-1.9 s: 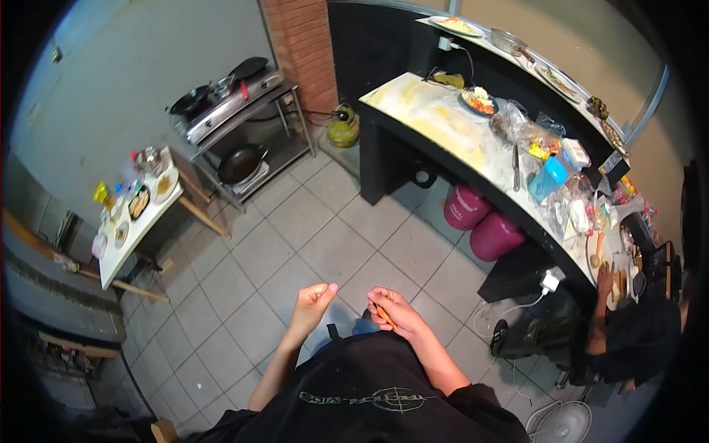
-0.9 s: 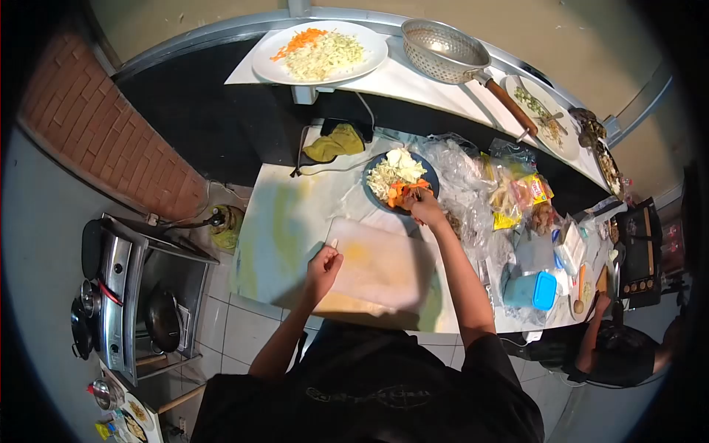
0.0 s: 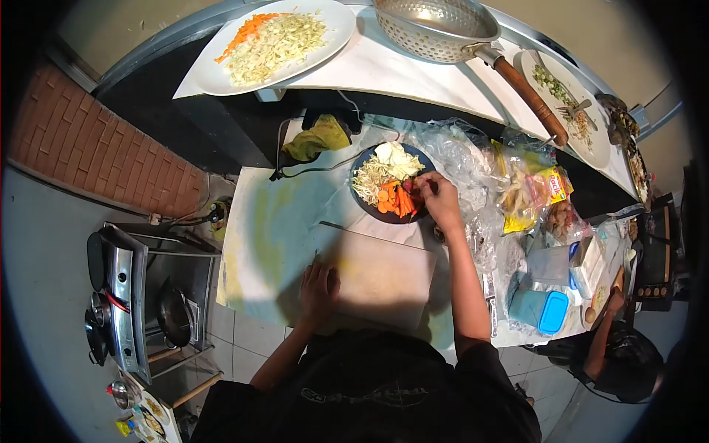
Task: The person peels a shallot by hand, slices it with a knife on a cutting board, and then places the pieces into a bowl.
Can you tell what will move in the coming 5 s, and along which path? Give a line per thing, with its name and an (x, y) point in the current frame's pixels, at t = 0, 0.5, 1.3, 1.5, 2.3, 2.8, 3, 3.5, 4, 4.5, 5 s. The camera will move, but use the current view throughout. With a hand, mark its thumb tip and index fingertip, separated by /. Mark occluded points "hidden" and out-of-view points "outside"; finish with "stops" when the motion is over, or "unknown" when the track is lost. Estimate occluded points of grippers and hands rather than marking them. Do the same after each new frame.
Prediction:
large kitchen knife: (492, 301) (492, 301) (492, 301) (492, 301) (492, 301) (492, 301) (492, 301) (492, 301) (490, 292) (486, 346) (390, 300)
small purple shallot: hidden (403, 227) (362, 265) (363, 265) (343, 262) (359, 279) (358, 280) (343, 287) (329, 273) (317, 260) (363, 267)
small purple shallot: hidden hidden (369, 277) (367, 280) hidden hidden hidden hidden hidden (335, 272) hidden
left hand: (334, 272)/(332, 267) (345, 278)/(342, 253) (362, 269)/(362, 258) (361, 271)/(364, 256) (347, 265)/(343, 257) (356, 282)/(357, 272) (352, 283)/(353, 273) (343, 291)/(343, 283) (346, 279)/(346, 273) (310, 258)/(316, 252) (365, 271)/(364, 264)
right hand: (420, 183)/(420, 177) (401, 230)/(394, 216) (372, 259)/(373, 261) (368, 268)/(370, 263) (369, 271)/(368, 264) (363, 281)/(362, 278) (368, 281)/(365, 276) (394, 295)/(400, 291) (490, 311)/(499, 308) (494, 379)/(489, 381) (403, 333)/(404, 333)

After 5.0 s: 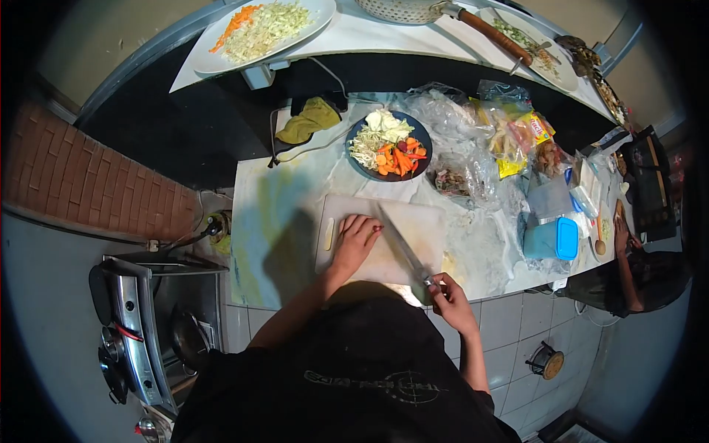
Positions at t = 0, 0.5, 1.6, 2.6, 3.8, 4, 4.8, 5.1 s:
large kitchen knife: (410, 255) (405, 252) (405, 256) (398, 255) (432, 244) (426, 245) (400, 235) (400, 235)
small purple shallot: (377, 228) (376, 228) (378, 230) (380, 228) (372, 220) (371, 227) (357, 234) (348, 234)
left hand: (379, 232)/(377, 224) (377, 229)/(374, 226) (378, 230)/(376, 225) (377, 229)/(376, 230) (371, 223)/(371, 216) (367, 229)/(371, 219) (354, 238)/(356, 231) (349, 237)/(351, 228)
right hand: (430, 284)/(431, 285) (419, 277)/(426, 279) (423, 283)/(417, 289) (414, 274)/(412, 298) (447, 273)/(449, 283) (445, 272)/(454, 272) (425, 245)/(431, 235) (422, 226)/(420, 216)

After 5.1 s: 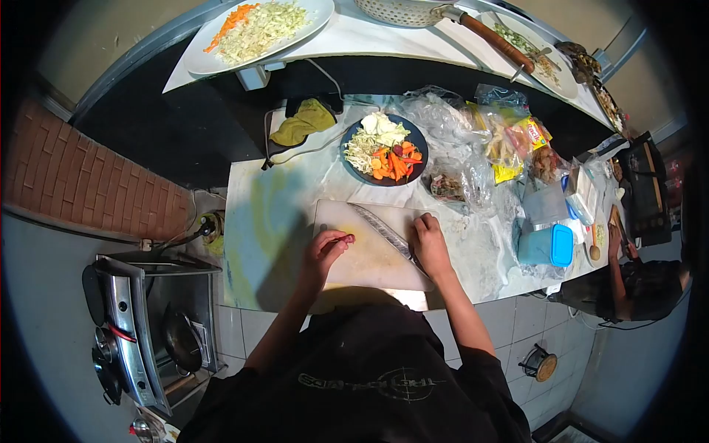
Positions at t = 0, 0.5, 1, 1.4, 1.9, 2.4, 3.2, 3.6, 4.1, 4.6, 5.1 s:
small purple shallot: (341, 239) (349, 230) (338, 240) (330, 260) (319, 262) (329, 240) (359, 245) (363, 246) (366, 256) (364, 264) (356, 246)
left hand: (343, 242)/(345, 233) (345, 233)/(347, 225) (333, 243)/(333, 232) (326, 266)/(326, 255) (316, 266)/(316, 254) (327, 247)/(326, 234) (355, 251)/(358, 236) (361, 255)/(363, 237) (362, 263)/(363, 245) (356, 267)/(362, 251) (344, 245)/(355, 235)
right hand: (417, 232)/(414, 221) (423, 239)/(421, 229) (417, 240)/(413, 230) (425, 230)/(422, 224) (424, 231)/(419, 222) (492, 189)/(491, 177) (371, 246)/(370, 238) (375, 251)/(376, 246) (374, 260)/(375, 257) (376, 265)/(374, 264) (403, 254)/(398, 254)

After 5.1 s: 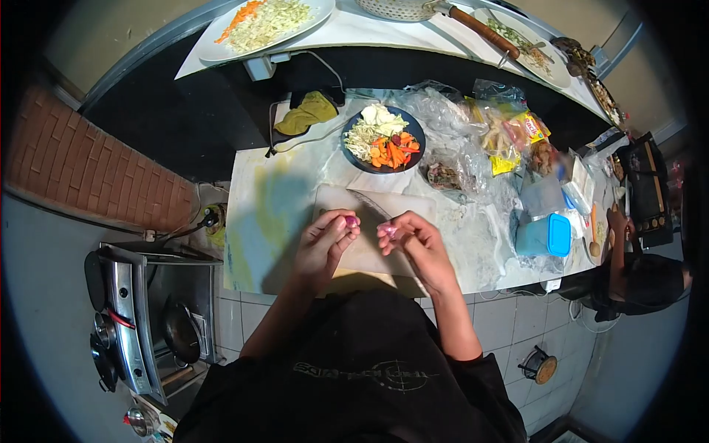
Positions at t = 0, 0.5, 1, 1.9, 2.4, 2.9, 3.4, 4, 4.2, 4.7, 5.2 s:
large kitchen knife: (379, 210) (379, 210) (379, 210) (388, 222) (389, 226) (361, 235) (370, 234) (370, 233) (371, 233) stops
small purple shallot: (351, 221) (343, 209) (339, 206) (319, 208) (296, 176) (287, 171) (297, 164) (301, 162) (303, 163) stops
left hand: (339, 220)/(351, 212) (330, 208)/(340, 200) (329, 208)/(338, 198) (309, 204)/(318, 198) (288, 175)/(298, 164) (278, 168)/(286, 156) (294, 164)/(299, 149) (297, 162)/(302, 148) (298, 161)/(302, 148) (300, 162)/(304, 147) (303, 162)/(308, 148)
right hand: (396, 229)/(391, 229) (491, 178)/(489, 171) (485, 178)/(488, 174) (403, 247)/(413, 235) (406, 258)/(416, 249) (387, 279)/(395, 268) (392, 279)/(402, 270) (393, 279)/(404, 270) stops

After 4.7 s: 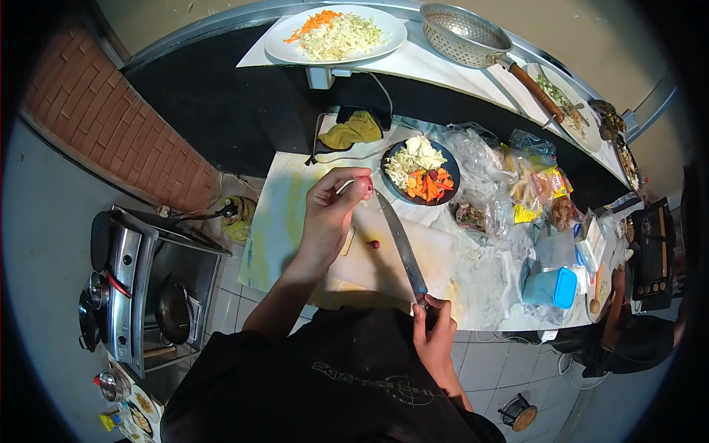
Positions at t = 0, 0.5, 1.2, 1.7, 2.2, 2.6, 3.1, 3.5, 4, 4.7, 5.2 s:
small purple shallot: (364, 184) (367, 185) (365, 187) (371, 196) (366, 181) (369, 183) (370, 187) (373, 190) (376, 192) (381, 172) (379, 177)
left hand: (361, 182)/(367, 169) (363, 182)/(369, 171) (366, 186)/(368, 173) (375, 194)/(369, 186) (361, 179)/(363, 170) (366, 180)/(367, 170) (366, 184)/(366, 176) (369, 189)/(367, 182) (374, 190)/(371, 184) (378, 172)/(379, 163) (379, 177)/(377, 172)

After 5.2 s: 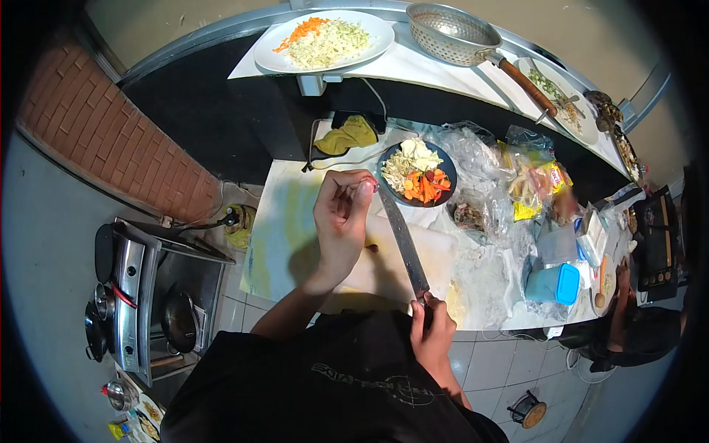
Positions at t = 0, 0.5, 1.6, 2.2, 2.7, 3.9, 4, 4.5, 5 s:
large kitchen knife: (409, 253) (447, 239) (382, 230) (382, 230) (382, 230) (382, 230) (382, 230) (382, 230) (392, 249)
small purple shallot: (369, 183) (390, 230) (399, 251) (397, 251) (385, 246) (393, 252) (387, 251) (356, 240) (347, 220)
left hand: (368, 183)/(367, 178) (385, 223)/(385, 220) (391, 246)/(393, 236) (389, 250)/(397, 240) (379, 245)/(387, 236) (389, 255)/(394, 242) (385, 255)/(389, 243) (349, 240)/(356, 233) (339, 218)/(347, 211)
right hand: (415, 301)/(425, 297) (442, 280)/(450, 276) (401, 254)/(408, 245) (407, 245)/(405, 249) (516, 220)/(514, 219) (403, 256)/(404, 253) (401, 260)/(401, 258) (501, 227)/(504, 225) (412, 277)/(425, 269)

